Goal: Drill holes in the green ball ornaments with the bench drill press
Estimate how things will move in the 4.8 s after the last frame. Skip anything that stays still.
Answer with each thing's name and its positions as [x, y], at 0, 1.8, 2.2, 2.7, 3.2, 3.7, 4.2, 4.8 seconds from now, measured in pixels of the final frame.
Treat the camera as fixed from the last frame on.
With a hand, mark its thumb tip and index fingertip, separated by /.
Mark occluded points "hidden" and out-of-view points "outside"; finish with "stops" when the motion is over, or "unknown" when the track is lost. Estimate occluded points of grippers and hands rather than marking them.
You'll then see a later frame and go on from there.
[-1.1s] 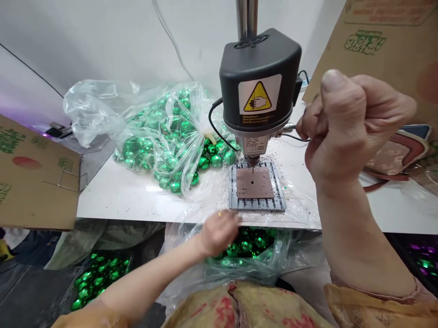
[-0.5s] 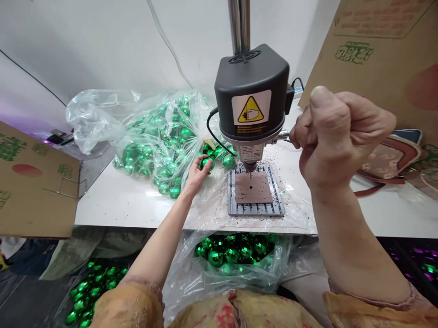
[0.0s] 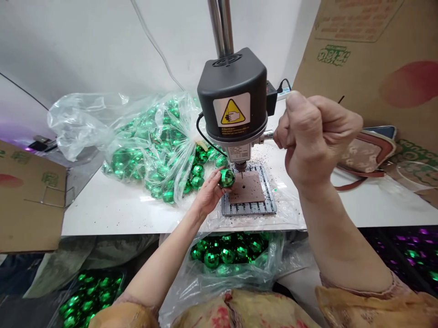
green faceted ball ornament: hidden hidden [198, 173] [198, 167] [220, 176] [236, 176] [240, 179] [244, 182]
right hand: [289, 96]/[292, 143] [319, 80]/[271, 138] [294, 100]/[289, 147] [291, 105]/[291, 149] [291, 104]/[288, 149] [292, 100]/[290, 148] [293, 101]/[291, 148] [293, 100]/[294, 148]

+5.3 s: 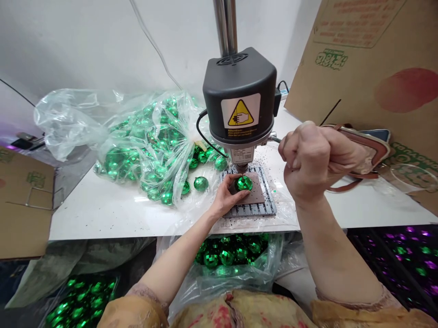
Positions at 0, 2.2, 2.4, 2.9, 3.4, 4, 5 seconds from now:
green faceted ball ornament: [201, 184] [201, 184] [201, 184] [200, 183] [228, 189] [234, 180] [244, 184]
left hand: [250, 191]/[242, 177] [227, 250]/[223, 239] [229, 259]/[224, 254] [200, 188]/[206, 175] [240, 190]/[228, 182] [237, 182]/[231, 172] [250, 192]/[242, 176]
right hand: [305, 127]/[309, 165] [308, 94]/[305, 145] [308, 92]/[302, 143] [307, 94]/[299, 144] [308, 96]/[301, 145] [308, 96]/[306, 146] [307, 127]/[309, 165]

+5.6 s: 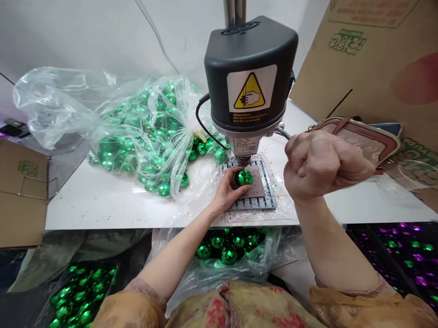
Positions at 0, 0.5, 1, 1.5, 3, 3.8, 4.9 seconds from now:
green faceted ball ornament: hidden hidden hidden hidden [231, 168] [244, 178] [245, 178]
drill press lever with red knob: [286, 136] [288, 134] [290, 131] [288, 128] [292, 126] [293, 126] [287, 133]
left hand: [251, 186]/[243, 169] [251, 184]/[242, 168] [232, 259]/[234, 245] [207, 221]/[217, 216] [231, 167]/[227, 160] [250, 185]/[243, 169] [251, 186]/[241, 169]

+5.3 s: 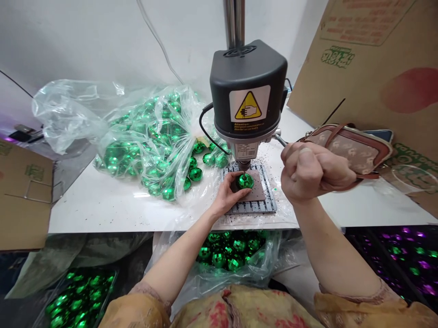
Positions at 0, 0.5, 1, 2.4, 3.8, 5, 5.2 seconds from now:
green faceted ball ornament: [195, 174] [195, 174] [195, 174] [243, 177] [247, 181] [244, 182] [238, 199]
drill press lever with red knob: [283, 142] [285, 137] [286, 141] [290, 137] [285, 138] stops
left hand: [251, 189]/[242, 173] [252, 189]/[240, 176] [233, 262]/[237, 246] [244, 180]/[236, 169] [251, 189]/[242, 173] [250, 187]/[240, 174] [244, 208]/[235, 192]
right hand: [296, 152]/[307, 177] [311, 108]/[306, 152] [321, 88]/[313, 140] [323, 93]/[312, 144] [312, 127]/[312, 165] [309, 99]/[308, 147] [319, 73]/[316, 125]

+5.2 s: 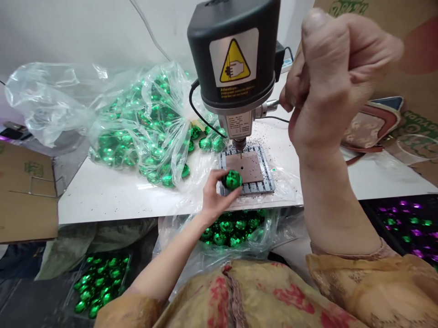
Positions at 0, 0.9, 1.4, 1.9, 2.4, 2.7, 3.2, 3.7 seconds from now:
green faceted ball ornament: [185, 170] [181, 165] [193, 155] [226, 155] [239, 158] [243, 162] stops
drill press lever with red knob: [279, 103] [277, 98] [278, 97] [281, 96] [285, 95] [285, 95] [280, 103] [277, 110]
left hand: [241, 189]/[231, 175] [186, 174]/[194, 169] [198, 158]/[195, 148] [225, 154]/[221, 147] [242, 166]/[235, 151] [248, 171]/[239, 156] stops
right hand: [316, 7]/[311, 83] [312, 13]/[306, 93] [315, 13]/[304, 96] [320, 19]/[306, 97] [322, 11]/[304, 98] [323, 11]/[305, 98] [310, 72]/[307, 129] [294, 117]/[305, 147]

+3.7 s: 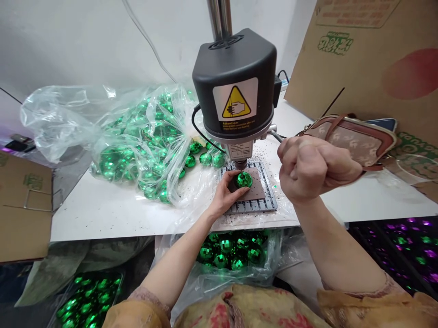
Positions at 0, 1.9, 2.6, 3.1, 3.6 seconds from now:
drill press lever with red knob: [279, 138] [280, 123] [280, 100] stops
clear plastic bag of green ornaments: [229, 256] hidden [218, 269] [222, 261] [222, 262]
right hand: [296, 148]/[308, 173] outside/[287, 62] [227, 281]/[218, 267] [227, 246]/[223, 233] [226, 237]/[226, 225]

